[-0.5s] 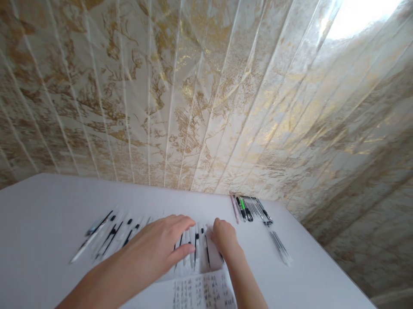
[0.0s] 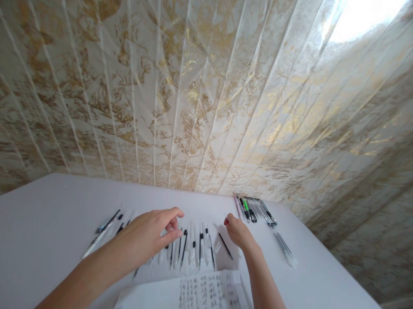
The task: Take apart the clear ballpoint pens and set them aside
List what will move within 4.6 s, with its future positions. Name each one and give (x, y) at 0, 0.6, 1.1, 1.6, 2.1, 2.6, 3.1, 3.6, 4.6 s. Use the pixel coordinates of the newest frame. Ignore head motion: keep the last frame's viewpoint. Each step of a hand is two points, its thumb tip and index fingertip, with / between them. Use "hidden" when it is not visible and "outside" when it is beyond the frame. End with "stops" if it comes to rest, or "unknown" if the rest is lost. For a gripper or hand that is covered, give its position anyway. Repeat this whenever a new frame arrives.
clear pen barrel: hidden hidden (187, 224) (175, 237) (172, 240) (194, 240) (193, 241) (192, 220) (190, 221)
black ink refill: (225, 245) (208, 222) (144, 196) (159, 213) (160, 216) (194, 240) (193, 240) (195, 222) hidden
small black pen end cap: hidden hidden hidden hidden hidden (190, 231) (185, 220) (180, 210) (182, 214)
left hand: (180, 229)/(185, 224) (195, 216)/(193, 217) (138, 171)/(136, 182) (151, 176)/(148, 190) (155, 181)/(150, 194) (184, 205)/(187, 207) (186, 228)/(190, 232) (178, 210)/(179, 211) (182, 212)/(184, 215)
right hand: (221, 227)/(224, 223) (202, 225)/(208, 230) (183, 229)/(176, 243) (168, 240)/(163, 258) (165, 246)/(158, 264) (201, 210)/(192, 213) (203, 210)/(194, 209) (191, 223)/(187, 224) (191, 221)/(185, 228)

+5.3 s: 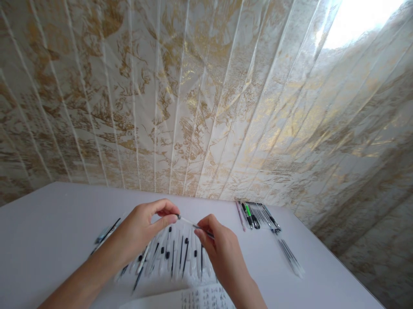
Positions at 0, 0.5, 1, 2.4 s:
clear pen barrel: (199, 228) (197, 252) (193, 235) (185, 241)
black ink refill: (202, 230) (198, 253) (193, 235) (186, 241)
right hand: (197, 230)/(197, 235) (194, 230)/(190, 255) (192, 236)/(195, 255) (179, 246)/(183, 270)

